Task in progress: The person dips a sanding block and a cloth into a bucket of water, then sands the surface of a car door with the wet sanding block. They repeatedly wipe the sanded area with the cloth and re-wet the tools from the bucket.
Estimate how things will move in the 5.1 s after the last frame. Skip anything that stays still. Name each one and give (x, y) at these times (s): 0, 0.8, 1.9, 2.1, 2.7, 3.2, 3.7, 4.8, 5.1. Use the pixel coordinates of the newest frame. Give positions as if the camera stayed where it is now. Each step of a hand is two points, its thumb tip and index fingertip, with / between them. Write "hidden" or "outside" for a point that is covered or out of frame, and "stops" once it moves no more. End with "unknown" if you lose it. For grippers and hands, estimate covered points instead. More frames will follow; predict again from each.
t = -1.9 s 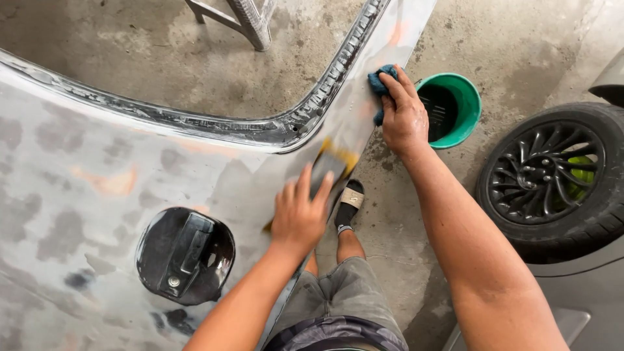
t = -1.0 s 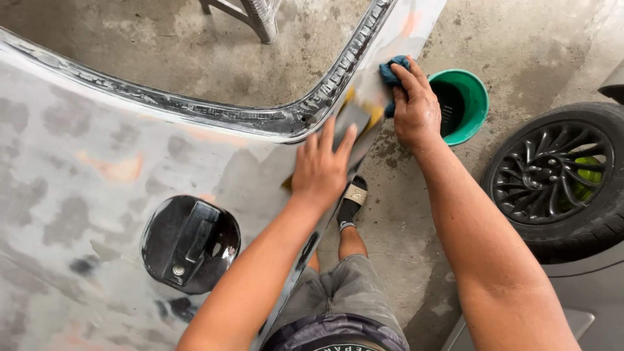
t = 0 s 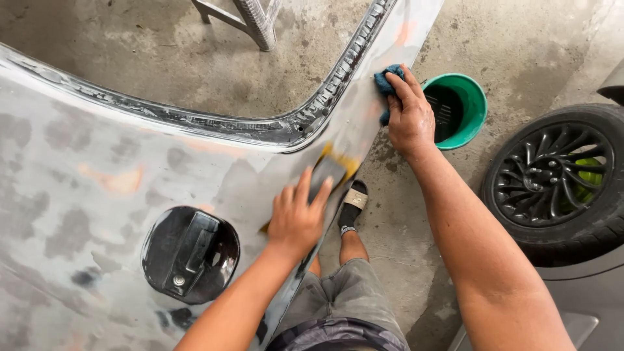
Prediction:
gray sanding block with yellow sandpaper: (312, 193) (322, 150) (324, 151) (300, 209) (311, 211) (326, 169) (332, 161) (326, 155) (279, 225)
blue cloth: (390, 86) (393, 86) (393, 84) (391, 84) (390, 82) (380, 102) (375, 105) (376, 100) (381, 100)
left hand: (319, 203)/(329, 178) (319, 160)/(340, 138) (320, 165)/(343, 142) (296, 225)/(315, 198) (311, 225)/(325, 199) (332, 177)/(340, 151) (333, 171)/(348, 143) (332, 164)/(341, 139) (287, 237)/(291, 210)
right hand: (392, 94)/(389, 74) (394, 98)/(391, 76) (392, 94)/(390, 73) (391, 95)/(388, 74) (387, 95)/(386, 75) (378, 114)/(374, 93) (376, 116)/(369, 97) (377, 114)/(373, 95) (379, 113)/(377, 94)

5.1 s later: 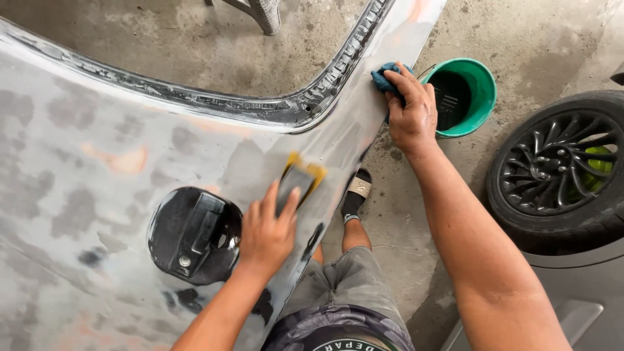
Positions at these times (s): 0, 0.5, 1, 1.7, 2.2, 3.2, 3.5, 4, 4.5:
gray sanding block with yellow sandpaper: (285, 207) (305, 164) (323, 133) (318, 160) (342, 135) (332, 151) (356, 94) (359, 71) (332, 134)
blue cloth: (390, 81) (390, 78) (390, 79) (389, 76) (400, 59) (406, 52) (414, 37) (411, 40) (413, 42)
left hand: (292, 218)/(297, 191) (311, 174)/(321, 148) (326, 144)/(338, 119) (321, 170)/(332, 142) (345, 144)/(355, 116) (339, 160)/(346, 131) (353, 105)/(368, 73) (366, 84)/(373, 51) (342, 140)/(347, 109)
right hand: (388, 95)/(386, 74) (389, 91)/(388, 71) (391, 93)/(388, 70) (388, 88)/(388, 69) (398, 68)/(398, 47) (406, 51)/(412, 31) (413, 34)/(417, 18) (409, 40)/(413, 19) (413, 44)/(418, 22)

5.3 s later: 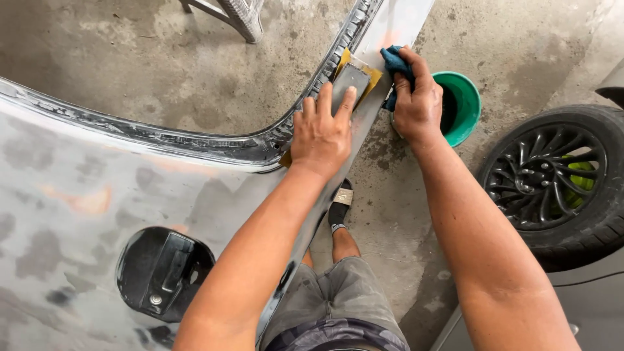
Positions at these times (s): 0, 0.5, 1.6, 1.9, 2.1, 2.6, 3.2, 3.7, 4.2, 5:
gray sanding block with yellow sandpaper: (336, 111) (320, 140) (215, 265) (224, 272) (213, 268) (263, 264) (288, 230) (312, 184) (322, 155) (293, 233)
blue cloth: (396, 68) (392, 68) (279, 213) (352, 113) (263, 226) (332, 149) (382, 76) (368, 91) (367, 96) (365, 100)
left hand: (343, 122)/(349, 92) (329, 143)/(334, 115) (236, 274)/(216, 250) (243, 281)/(227, 255) (235, 275)/(214, 249) (275, 272)/(273, 246) (297, 240)/(302, 214) (321, 193)/(325, 166) (329, 165)/(335, 134) (301, 241)/(304, 214)
right hand: (397, 71)/(402, 47) (393, 72)/(399, 49) (309, 218)/(273, 208) (335, 133)/(347, 102) (271, 255)/(252, 227) (338, 165)/(326, 142) (379, 93)/(381, 65) (371, 108)/(368, 83) (368, 110)/(366, 88) (369, 113)/(365, 90)

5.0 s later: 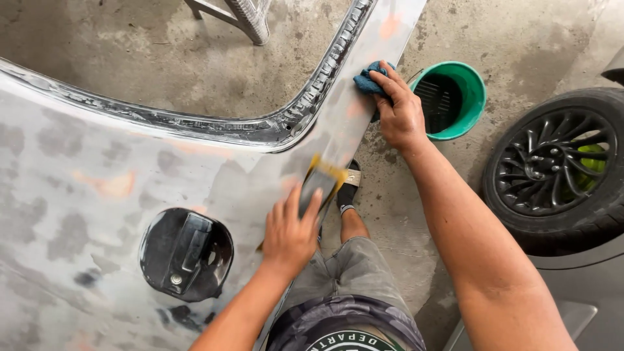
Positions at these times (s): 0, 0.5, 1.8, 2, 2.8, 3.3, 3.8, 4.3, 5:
gray sanding block with yellow sandpaper: (306, 212) (324, 170) (276, 214) (295, 178) (317, 140) (325, 145) (319, 157) (297, 189) (323, 123)
left hand: (314, 221)/(317, 192) (330, 178)/(335, 150) (284, 223)/(291, 197) (307, 184)/(313, 160) (324, 151)/(330, 124) (332, 156)/(335, 128) (327, 162)/(332, 135) (310, 192)/(312, 164) (332, 129)/(335, 99)
right hand: (376, 95)/(373, 72) (375, 98)/(370, 76) (375, 105)/(376, 80) (372, 105)/(371, 81) (373, 107)/(372, 82) (371, 108)/(369, 86) (369, 107)/(367, 86) (370, 106)/(368, 85) (380, 98)/(382, 80)

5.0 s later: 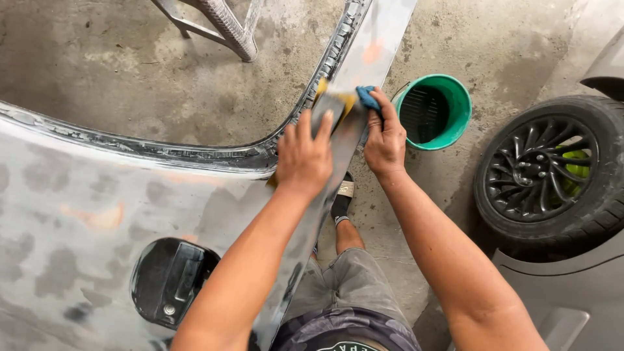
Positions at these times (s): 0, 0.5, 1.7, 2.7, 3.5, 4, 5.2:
gray sanding block with yellow sandpaper: (316, 137) (313, 163) (306, 157) (303, 142) (309, 172) (295, 230) (292, 220)
blue cloth: (369, 100) (371, 106) (365, 107) (365, 110) (382, 112) (370, 101) (337, 92)
left hand: (325, 142)/(327, 112) (323, 168)/(324, 137) (318, 163)/(318, 132) (315, 153)/(316, 119) (318, 181)/(321, 151) (302, 236)/(307, 208) (300, 225)/(303, 197)
right hand: (371, 110)/(373, 93) (375, 114)/(378, 96) (370, 115)/(371, 97) (372, 112)/(371, 97) (401, 102)/(391, 93) (369, 98)/(372, 81) (337, 108)/(336, 85)

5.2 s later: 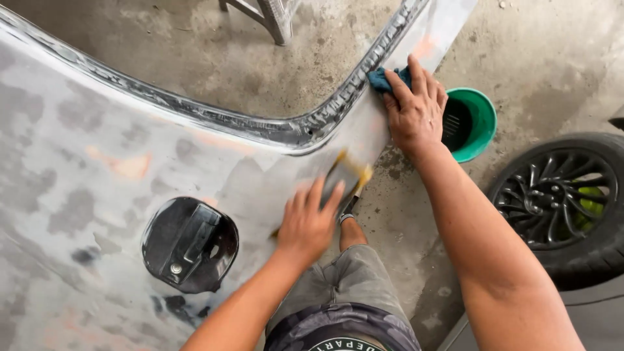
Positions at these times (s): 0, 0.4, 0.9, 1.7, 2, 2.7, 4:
gray sanding block with yellow sandpaper: (324, 203) (347, 152) (252, 224) (237, 222) (254, 232) (310, 219) (310, 226)
blue cloth: (389, 81) (396, 73) (321, 151) (272, 213) (314, 217) (393, 148) (396, 138)
left hand: (330, 210)/(339, 181) (353, 158)/(362, 132) (268, 233)/(257, 205) (255, 232)/(239, 205) (269, 243)/(262, 214) (317, 229)/(325, 200) (322, 231)/(329, 203)
right hand: (386, 97)/(388, 73) (391, 85)/(400, 60) (313, 175)/(320, 141) (278, 248)/(260, 217) (344, 229)/(314, 213) (381, 153)/(397, 139) (392, 142)/(403, 128)

